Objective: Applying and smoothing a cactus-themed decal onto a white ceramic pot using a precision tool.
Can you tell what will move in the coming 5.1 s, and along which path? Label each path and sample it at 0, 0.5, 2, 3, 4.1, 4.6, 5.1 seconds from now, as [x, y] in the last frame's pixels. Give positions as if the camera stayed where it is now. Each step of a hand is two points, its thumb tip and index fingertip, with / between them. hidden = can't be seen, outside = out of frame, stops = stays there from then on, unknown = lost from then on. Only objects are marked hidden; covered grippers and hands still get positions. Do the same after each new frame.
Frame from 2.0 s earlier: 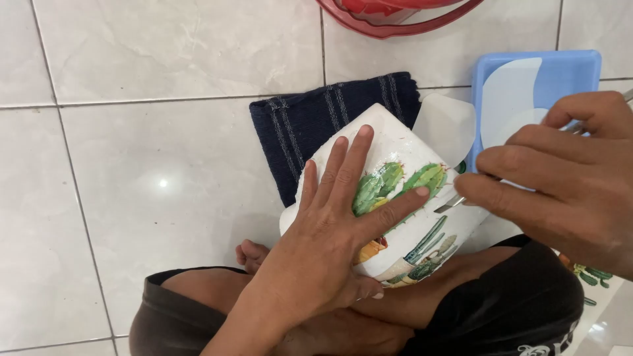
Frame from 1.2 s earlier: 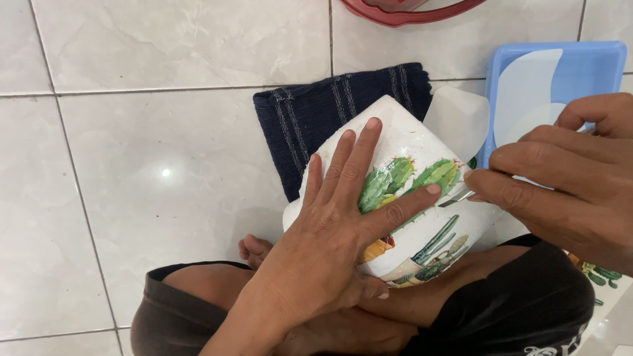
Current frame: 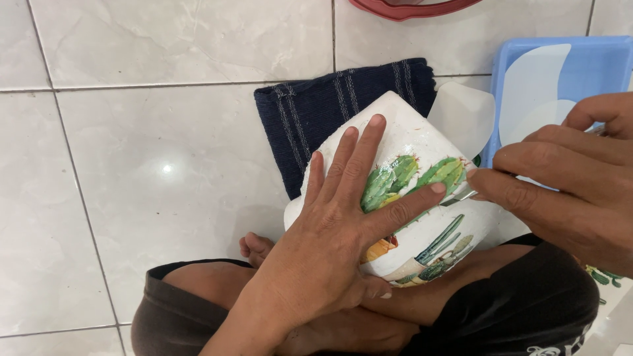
white ceramic pot with cactus decals: [397, 191] [397, 191] [397, 191] [397, 192] [417, 216] [438, 268] [399, 252]
slim metal craft knife: [544, 158] [541, 154] [520, 152] [524, 150] [461, 319] [395, 312] [393, 309]
left hand: [378, 281]/[439, 186] [380, 287]/[439, 186] [382, 284]/[438, 187] [380, 286]/[439, 189] [424, 303]/[465, 219] [484, 162]/[413, 189] [423, 139]/[361, 177]
right hand: [499, 195]/[475, 177] [500, 196]/[478, 174] [488, 166]/[471, 175] [502, 169]/[470, 170] [473, 303]/[478, 300] [389, 311]/[386, 302] [414, 284]/[413, 278]

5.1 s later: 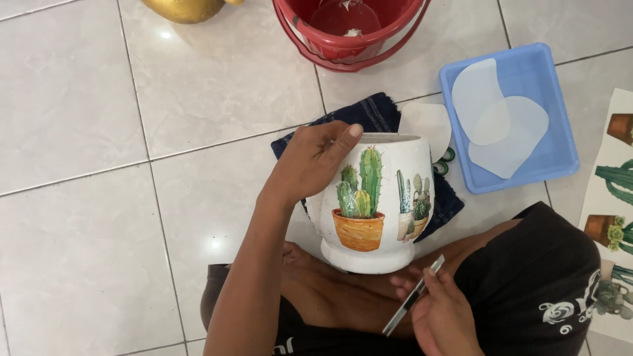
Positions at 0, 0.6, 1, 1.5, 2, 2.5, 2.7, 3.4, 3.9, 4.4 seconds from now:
white ceramic pot with cactus decals: [369, 202] [368, 182] [369, 173] [364, 163] [362, 162] stops
slim metal craft knife: [413, 295] [442, 270] [438, 254] [398, 200] [397, 200] [397, 203] [397, 204] [394, 207] [399, 208] [401, 211]
left hand: [359, 126]/[336, 160] [363, 126]/[348, 156] [369, 133]/[371, 144] [375, 147]/[366, 145] [374, 146]/[364, 147] stops
right hand: [427, 269]/[426, 265] [454, 242]/[451, 241] [433, 228]/[443, 225] [390, 172]/[391, 178] [389, 173]/[391, 172] [389, 174]/[392, 174] [390, 175]/[393, 176] [389, 177]/[392, 180] [391, 179]/[395, 178] [393, 181]/[397, 182]

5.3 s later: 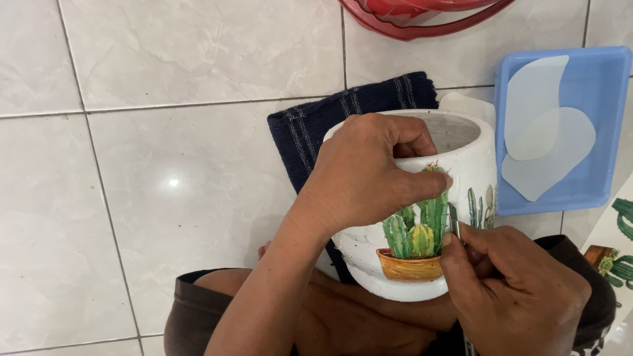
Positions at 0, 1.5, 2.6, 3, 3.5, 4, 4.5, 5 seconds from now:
slim metal craft knife: [462, 278] [543, 146] [543, 156] [542, 158] [540, 158] [539, 166] [542, 194] [481, 253]
left hand: [446, 181]/[423, 179] [426, 193]/[432, 178] [426, 191]/[433, 177] [426, 193]/[433, 178] [428, 193]/[434, 179] [426, 192]/[434, 178] [431, 195]/[434, 178] [429, 197]/[433, 179]
right hand: [453, 234]/[459, 236] [501, 161]/[482, 168] [542, 166]/[492, 168] [541, 165]/[490, 169] [543, 166]/[487, 168] [529, 166]/[485, 168] [498, 188]/[489, 185] [464, 208]/[475, 204]

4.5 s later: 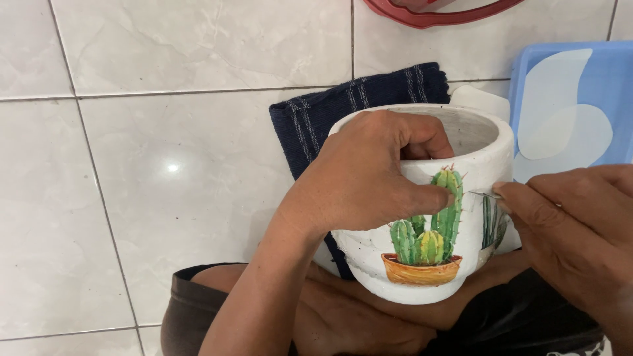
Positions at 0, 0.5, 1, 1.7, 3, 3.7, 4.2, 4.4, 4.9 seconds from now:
slim metal craft knife: [558, 203] [491, 263] [487, 262] [485, 261] [479, 277] [577, 124] [569, 125] [568, 125] [560, 118]
right hand: [510, 193]/[502, 190] [475, 214]/[486, 211] [472, 213]/[481, 209] [473, 210]/[477, 214] [471, 221]/[477, 226] [531, 147]/[492, 157] [524, 143]/[492, 155] stops

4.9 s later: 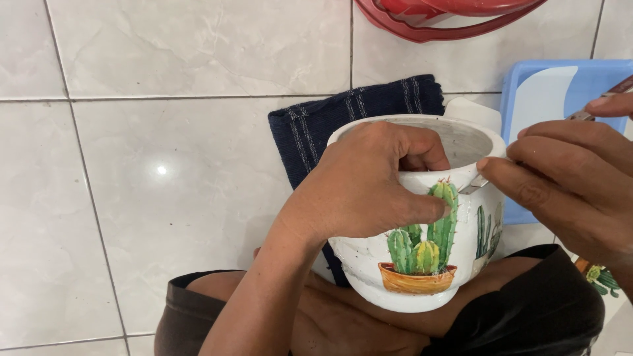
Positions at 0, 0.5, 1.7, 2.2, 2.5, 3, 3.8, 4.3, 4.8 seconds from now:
slim metal craft knife: [551, 133] [550, 119] [561, 169] [564, 182] [555, 195] [547, 236] [551, 263] [520, 279] outside
left hand: [439, 211]/[444, 195] [442, 213]/[444, 192] [437, 210]/[444, 195] [437, 212]/[443, 194] [441, 210]/[446, 195] [442, 213]/[443, 198] [452, 151]/[446, 127] [348, 117]/[344, 99] [321, 109]/[319, 94]
right hand: [520, 154]/[485, 164] [533, 161]/[497, 153] [561, 169]/[509, 174] [564, 180]/[516, 183] [548, 202]/[503, 201] [518, 235]/[504, 229] [495, 241]/[498, 226] [491, 256]/[486, 248] outside

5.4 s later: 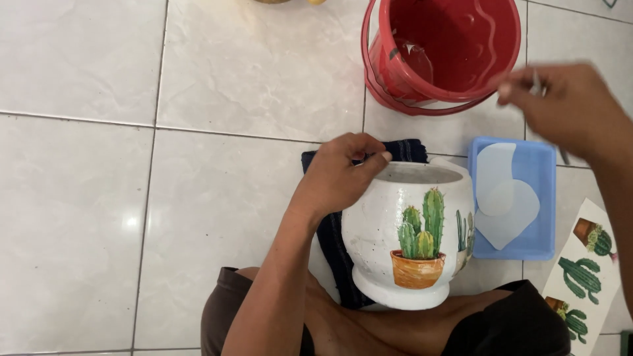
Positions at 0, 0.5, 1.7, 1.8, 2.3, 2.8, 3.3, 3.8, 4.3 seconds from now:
white ceramic pot with cactus decals: [408, 233] [400, 228] [395, 216] [398, 215] [399, 220] [402, 218] [404, 218] [406, 217] [409, 216]
slim metal craft knife: [549, 119] [501, 192] [479, 332] [489, 337] [486, 315] [479, 306] stops
left hand: [385, 155]/[386, 158] [357, 286]/[357, 283] [355, 160]/[344, 182] [355, 158]/[344, 180] [352, 160]/[342, 181] [354, 159]/[344, 180] stops
right hand: [501, 88]/[497, 95] [463, 172]/[440, 176] [480, 314]/[469, 279] [491, 315]/[474, 334] [478, 284]/[481, 297] [469, 278]/[472, 290] stops

